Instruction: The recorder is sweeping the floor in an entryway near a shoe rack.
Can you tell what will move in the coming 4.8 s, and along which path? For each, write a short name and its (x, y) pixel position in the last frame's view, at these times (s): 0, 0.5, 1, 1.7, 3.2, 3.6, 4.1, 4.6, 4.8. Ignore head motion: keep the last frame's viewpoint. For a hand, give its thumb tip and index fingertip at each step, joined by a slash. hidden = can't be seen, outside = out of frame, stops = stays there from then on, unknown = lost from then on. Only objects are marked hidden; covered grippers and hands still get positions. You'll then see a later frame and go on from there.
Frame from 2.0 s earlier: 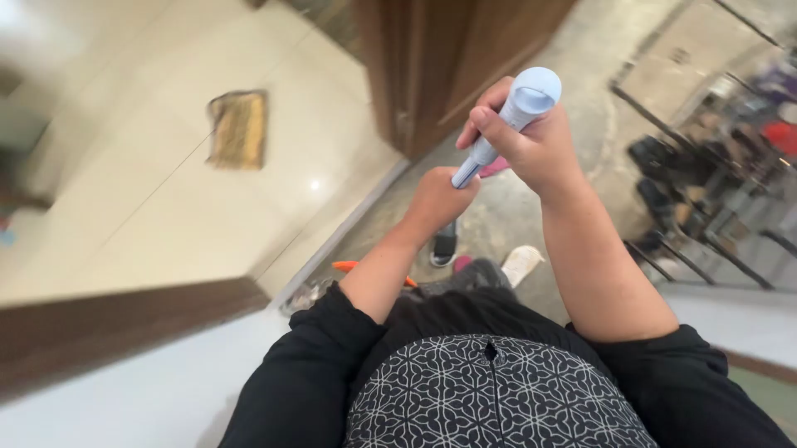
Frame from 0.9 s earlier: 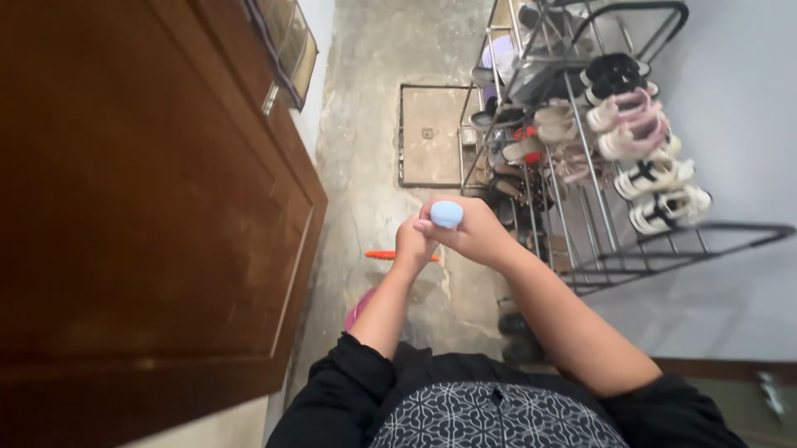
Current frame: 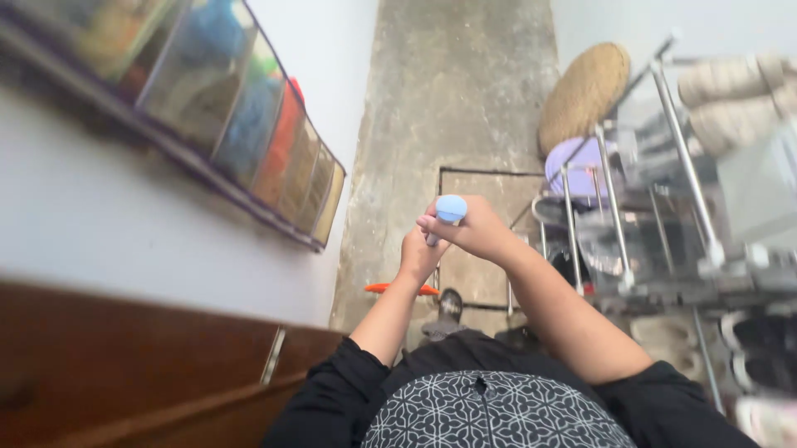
orange broom with light blue handle: (431, 240) (423, 89) outside outside outside outside outside outside outside
left hand: (450, 234)/(442, 222) (443, 97)/(438, 91) outside outside outside outside outside outside outside
right hand: (422, 221)/(426, 224) (424, 63)/(421, 56) outside outside outside outside outside outside outside

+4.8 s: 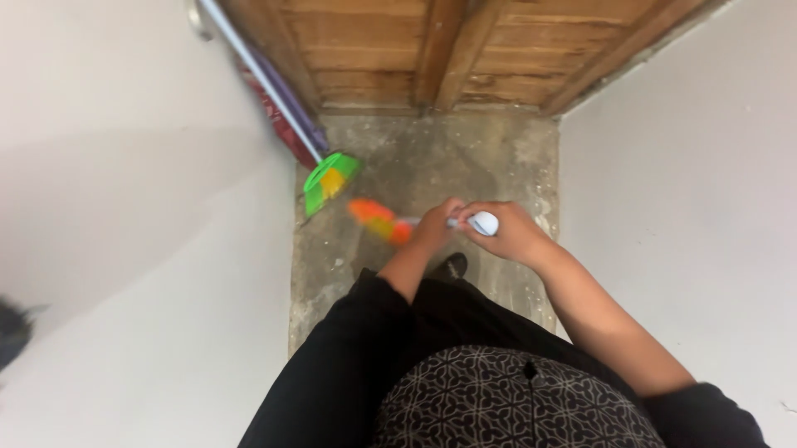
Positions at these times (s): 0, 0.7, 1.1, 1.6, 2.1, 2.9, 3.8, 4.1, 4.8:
orange broom with light blue handle: (436, 223) (471, 152) (598, 156) (620, 194) (639, 295) outside outside outside outside
left hand: (463, 225)/(459, 211) (478, 170)/(478, 161) (583, 187)/(582, 182) (587, 228)/(584, 225) (602, 331)/(591, 315) (506, 443)/(507, 430) outside outside outside
right hand: (461, 230)/(460, 221) (530, 153)/(531, 148) (632, 139)/(641, 140) (675, 198)/(675, 207) (687, 313)/(691, 319) (569, 447)/outside outside outside outside

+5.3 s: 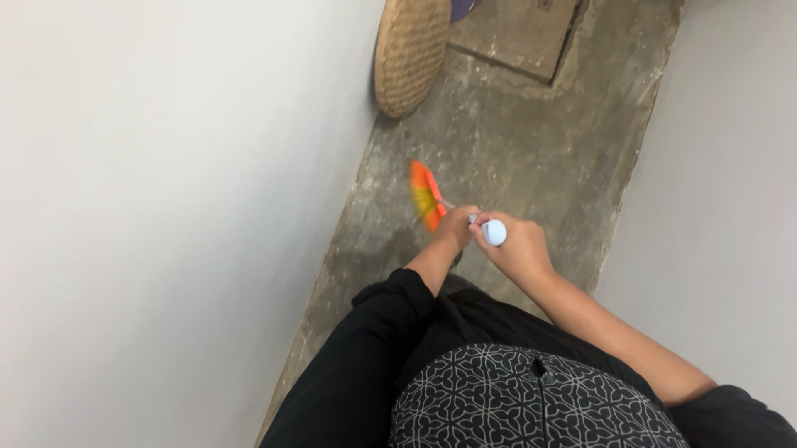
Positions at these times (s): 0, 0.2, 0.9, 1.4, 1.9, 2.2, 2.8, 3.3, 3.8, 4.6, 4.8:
orange broom with light blue handle: (461, 213) (487, 172) (580, 52) outside outside outside (565, 190) (568, 171) (575, 291) (573, 424) outside
left hand: (478, 222)/(476, 222) (499, 187)/(496, 185) (584, 85)/(573, 89) (572, 25)/(568, 29) outside (604, 29)/(594, 28) (532, 229)/(530, 231) (526, 210)/(525, 206) (526, 311)/(519, 301) (500, 397)/(505, 403) (490, 421)/(488, 415)
right hand: (478, 226)/(485, 219) (513, 183)/(518, 172) (600, 53)/(608, 45) outside outside outside (599, 138)/(618, 148) (559, 186)/(560, 193) (618, 253)/(627, 265) (609, 410)/(615, 421) outside

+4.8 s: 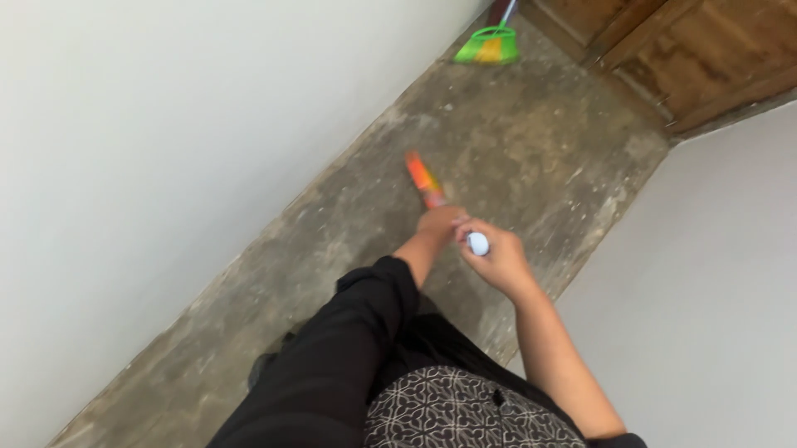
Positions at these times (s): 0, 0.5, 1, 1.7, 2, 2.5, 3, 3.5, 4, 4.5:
orange broom with light blue handle: (451, 214) (508, 102) (420, 120) (303, 211) (170, 338) (63, 415) outside outside outside outside
left hand: (462, 229)/(458, 230) (518, 132)/(513, 131) (439, 132)/(430, 135) (338, 206)/(336, 199) (219, 315)/(214, 310) (130, 361)/(132, 348) (143, 412)/(133, 407) outside outside outside
right hand: (464, 243)/(462, 235) (556, 116)/(554, 109) (450, 117)/(445, 108) (276, 247)/(268, 231) (151, 355)/(144, 343) outside outside outside outside outside

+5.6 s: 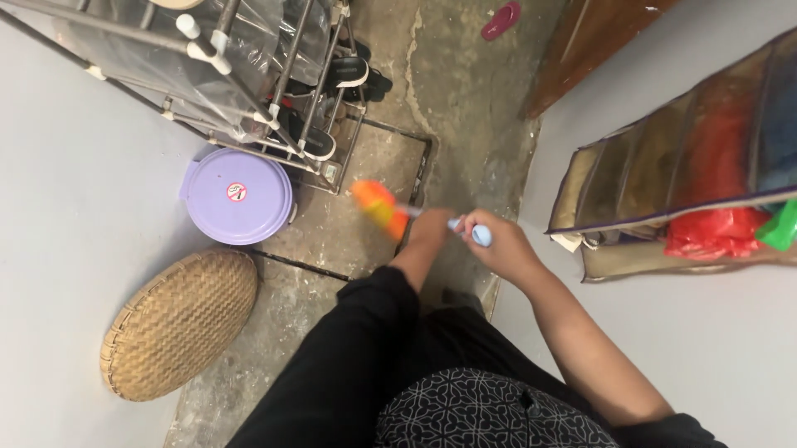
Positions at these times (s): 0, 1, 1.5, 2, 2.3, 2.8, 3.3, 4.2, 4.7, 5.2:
orange broom with light blue handle: (436, 219) (513, 32) outside outside outside outside outside outside outside outside
left hand: (451, 225)/(450, 225) (518, 69)/(516, 66) outside outside outside outside outside outside outside outside
right hand: (463, 241)/(466, 236) outside outside outside outside outside outside outside outside outside

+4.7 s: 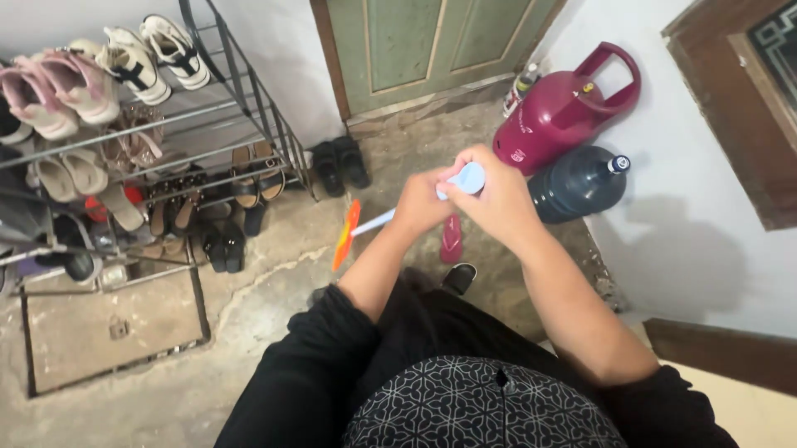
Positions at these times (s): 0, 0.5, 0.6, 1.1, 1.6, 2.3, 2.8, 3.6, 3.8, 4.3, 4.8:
orange broom with light blue handle: (408, 209) (445, 130) (444, 130) (428, 111) (422, 109) (453, 81) (499, 69) (580, 29) (541, 68) (540, 151) (556, 138)
left hand: (458, 197)/(463, 174) (479, 136)/(483, 118) (475, 140)/(477, 122) (452, 126)/(454, 112) (449, 118)/(452, 107) (476, 92)/(471, 81) (510, 77)/(510, 77) (602, 44)/(593, 45) (555, 90)/(548, 89) (553, 162)/(549, 162) (566, 140)/(567, 132)
right hand: (442, 188)/(459, 169) (461, 117)/(475, 105) (454, 121)/(463, 111) (430, 98)/(436, 91) (426, 94)/(432, 87) (480, 58)/(488, 51) (538, 35)/(548, 28) outside (576, 47)/(586, 44) (555, 125)/(566, 120) (577, 106)/(598, 95)

